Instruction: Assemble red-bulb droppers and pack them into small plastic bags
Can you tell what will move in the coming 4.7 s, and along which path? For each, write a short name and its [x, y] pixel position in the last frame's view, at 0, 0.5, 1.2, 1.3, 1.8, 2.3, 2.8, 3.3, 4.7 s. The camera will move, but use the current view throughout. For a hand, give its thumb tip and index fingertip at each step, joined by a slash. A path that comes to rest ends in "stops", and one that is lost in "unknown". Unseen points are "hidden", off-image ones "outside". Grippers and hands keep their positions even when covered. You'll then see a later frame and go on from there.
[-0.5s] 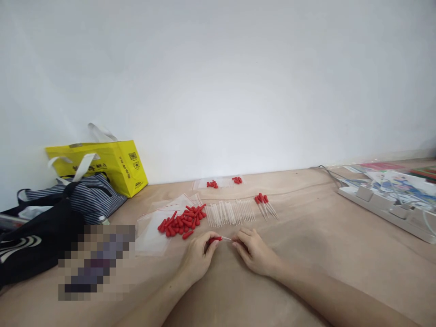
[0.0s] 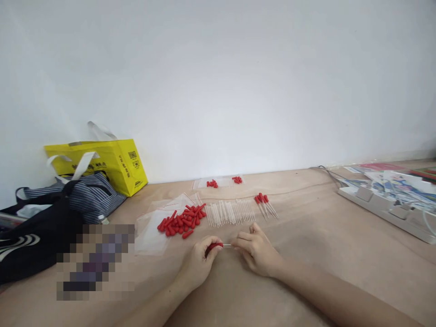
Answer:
red rubber bulb: [216, 245] [218, 251] [254, 200] stops
clear glass dropper tube: [228, 245] [229, 250] [259, 207] hidden hidden hidden [261, 212] stops
clear glass dropper tube: hidden hidden hidden hidden hidden hidden [243, 228] [232, 241] [230, 250]
left hand: [220, 245]/[223, 248] [223, 252]/[225, 254] [196, 228]/[195, 221] [193, 226]/[192, 221] [190, 223]/[188, 222] [182, 222]/[184, 218] [214, 255]/[222, 244] [220, 245]/[222, 248] [224, 252]/[226, 257]
right hand: [239, 248]/[233, 251] [236, 249]/[231, 253] [260, 208]/[259, 207] [260, 208]/[259, 209] [254, 208]/[254, 209] [253, 205]/[254, 208] [250, 232]/[248, 236] [241, 246]/[237, 249] [239, 249]/[234, 254]

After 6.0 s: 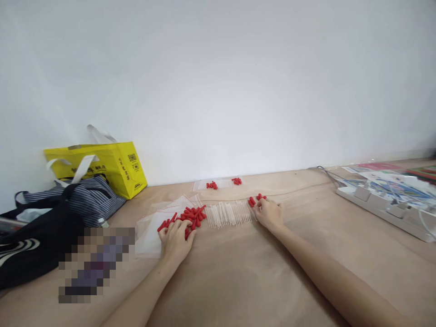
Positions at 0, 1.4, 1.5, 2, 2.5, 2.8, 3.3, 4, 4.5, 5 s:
red rubber bulb: hidden [217, 249] [217, 246] [218, 242] [217, 249] [218, 253] [219, 254] [251, 202] stops
clear glass dropper tube: hidden [242, 232] [238, 238] [232, 244] [229, 248] [231, 251] [230, 251] [259, 212] hidden hidden
red rubber bulb: hidden hidden hidden hidden hidden hidden hidden hidden [186, 234] [203, 238]
left hand: [193, 230]/[192, 228] [220, 249]/[223, 251] [221, 247]/[223, 249] [222, 244]/[224, 246] [221, 248]/[224, 251] [224, 252]/[227, 258] [224, 252]/[227, 256] [186, 241]/[187, 235] [183, 238]/[185, 235] [200, 240]/[202, 242]
right hand: [257, 206]/[258, 208] [250, 239]/[244, 242] [247, 243]/[241, 246] [240, 251]/[235, 255] [243, 251]/[233, 252] [240, 250]/[235, 255] [237, 247]/[235, 257] [263, 204]/[263, 205] [255, 206]/[256, 209] [253, 209]/[251, 208]

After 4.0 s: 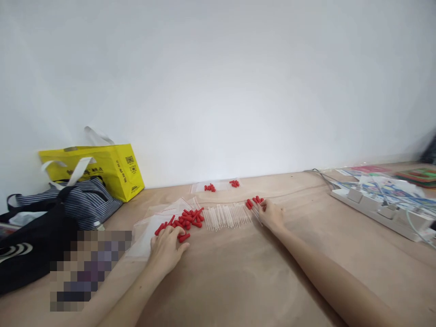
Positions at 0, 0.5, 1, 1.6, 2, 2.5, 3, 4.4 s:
red rubber bulb: hidden [184, 236] [201, 240] [213, 241] [213, 240] [212, 249] [215, 254] [249, 204]
clear glass dropper tube: hidden hidden hidden [235, 230] [226, 239] [225, 247] [227, 251] [256, 215]
left hand: [184, 243]/[185, 238] [181, 240]/[183, 237] [198, 242]/[200, 245] [216, 242]/[218, 244] [218, 243]/[220, 243] [217, 248]/[219, 250] [221, 254]/[223, 259] [192, 233]/[189, 219]
right hand: [261, 206]/[260, 207] [252, 208]/[253, 211] [250, 211]/[249, 210] [245, 236]/[237, 236] [238, 246]/[229, 247] [242, 251]/[229, 251] [235, 250]/[233, 256] [262, 207]/[262, 208]

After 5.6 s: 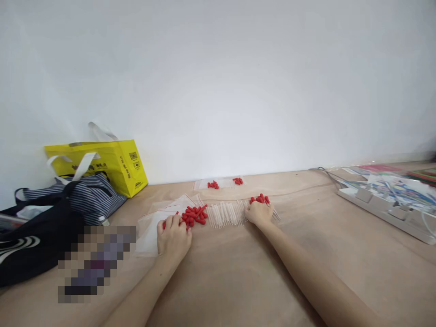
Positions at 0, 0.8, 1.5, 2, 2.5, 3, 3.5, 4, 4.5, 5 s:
red rubber bulb: hidden [215, 247] [215, 244] [217, 251] [216, 245] [218, 250] [217, 247] [251, 193] [253, 202] hidden
clear glass dropper tube: hidden [236, 236] [228, 244] [230, 247] [229, 244] [232, 248] [232, 245] [259, 204] [261, 212] hidden
left hand: [188, 228]/[185, 230] [218, 246]/[222, 251] [221, 244]/[225, 248] [225, 249]/[230, 254] [224, 247]/[228, 244] [226, 252]/[229, 249] [224, 247]/[228, 246] [204, 236]/[205, 221] [194, 231]/[194, 224] [194, 228]/[196, 224]
right hand: [250, 207]/[250, 209] [247, 242]/[240, 246] [238, 251]/[232, 254] [243, 248]/[234, 252] [236, 243]/[237, 256] [238, 245]/[239, 256] [241, 245]/[236, 246] [262, 207]/[259, 209] [263, 212]/[267, 210] [258, 214]/[258, 216]

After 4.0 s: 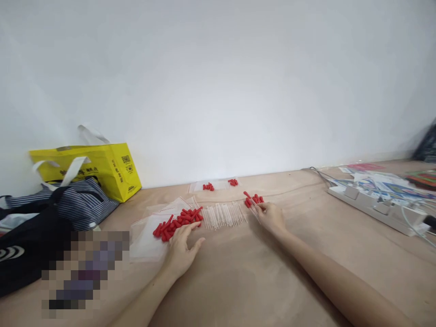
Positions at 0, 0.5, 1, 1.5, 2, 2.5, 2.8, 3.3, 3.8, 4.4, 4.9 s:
red rubber bulb: [247, 194] [249, 203] hidden hidden hidden hidden hidden hidden hidden hidden hidden
clear glass dropper tube: [254, 204] [256, 213] hidden hidden hidden hidden hidden hidden hidden hidden hidden
red rubber bulb: hidden hidden hidden hidden [210, 247] [208, 247] [211, 241] [212, 241] [216, 249] [215, 253] [215, 255]
clear glass dropper tube: hidden hidden hidden hidden hidden [243, 226] [231, 237] [225, 242] [227, 247] [227, 249] [225, 252]
left hand: [201, 239]/[201, 224] [190, 234]/[190, 227] [190, 231]/[192, 227] [193, 225]/[203, 225] [207, 255]/[215, 250] [213, 247]/[215, 249] [214, 242]/[217, 244] [216, 243]/[220, 243] [219, 247]/[222, 252] [220, 251]/[222, 257] [220, 254]/[222, 258]
right hand: [257, 207]/[254, 210] [259, 213]/[262, 211] [253, 215]/[253, 216] [244, 211]/[246, 215] [244, 212]/[247, 215] [251, 234]/[243, 230] [240, 242]/[235, 247] [234, 249]/[230, 253] [243, 247]/[237, 253] [236, 248]/[233, 255] [233, 249]/[230, 256]

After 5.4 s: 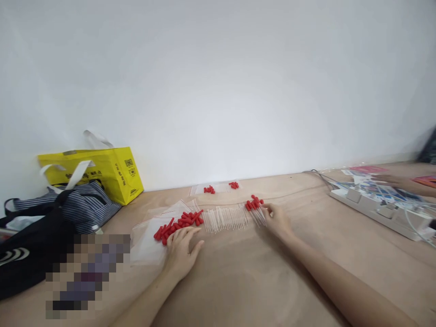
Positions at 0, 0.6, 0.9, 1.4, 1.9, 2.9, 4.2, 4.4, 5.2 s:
red rubber bulb: hidden hidden hidden hidden hidden [211, 243] [214, 254] [215, 257] [211, 250]
clear glass dropper tube: hidden hidden hidden hidden [243, 220] [228, 239] [226, 251] [227, 253] [225, 246]
left hand: [200, 240]/[201, 231] [198, 242]/[201, 241] [193, 236]/[194, 236] [193, 221]/[193, 218] [192, 218]/[193, 219] [213, 243]/[217, 246] [219, 254]/[222, 258] [220, 256]/[222, 260] [218, 249]/[218, 255]
right hand: [264, 211]/[260, 209] [264, 211]/[265, 210] [250, 211]/[252, 216] [248, 213]/[248, 213] [253, 226]/[250, 229] [243, 247]/[228, 241] [241, 251]/[228, 250] [237, 252]/[231, 257] [238, 248]/[224, 247]

